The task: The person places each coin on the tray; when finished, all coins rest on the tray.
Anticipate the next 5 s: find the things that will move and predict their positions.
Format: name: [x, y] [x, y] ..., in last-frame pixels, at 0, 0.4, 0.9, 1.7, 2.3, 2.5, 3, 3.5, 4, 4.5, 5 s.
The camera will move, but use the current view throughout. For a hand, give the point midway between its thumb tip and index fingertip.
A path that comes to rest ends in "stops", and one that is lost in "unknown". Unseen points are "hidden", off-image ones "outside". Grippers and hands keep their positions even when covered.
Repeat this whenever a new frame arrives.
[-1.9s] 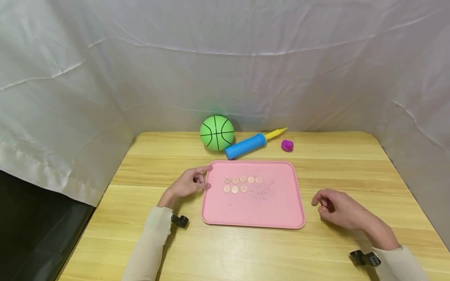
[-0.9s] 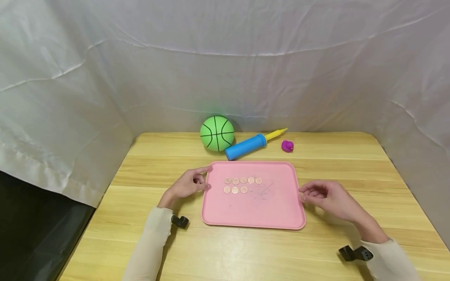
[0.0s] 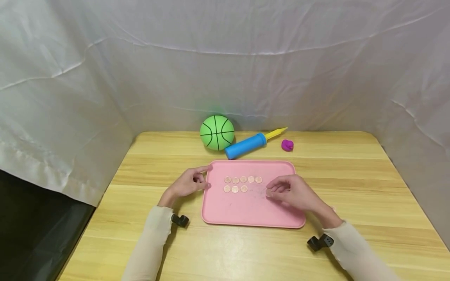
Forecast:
small round coin: [269, 193] [260, 190] [252, 188] stops
right hand: [269, 193] [261, 191] [254, 188] [277, 180] [309, 190] [316, 192] [327, 199] [329, 204] [325, 203] [324, 205] [321, 204]

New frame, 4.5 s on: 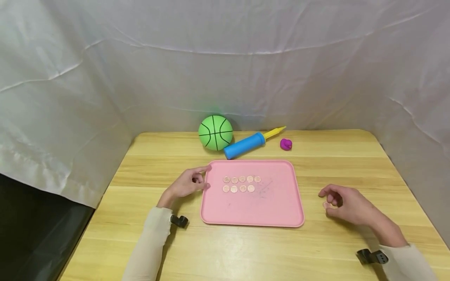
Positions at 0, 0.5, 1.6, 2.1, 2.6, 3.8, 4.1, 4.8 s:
small round coin: [327, 205] [324, 205] [323, 205] [323, 205] [323, 205] hidden hidden [291, 191]
right hand: [323, 204] [320, 203] [320, 205] [321, 206] [321, 205] [321, 203] [313, 205] [290, 192]

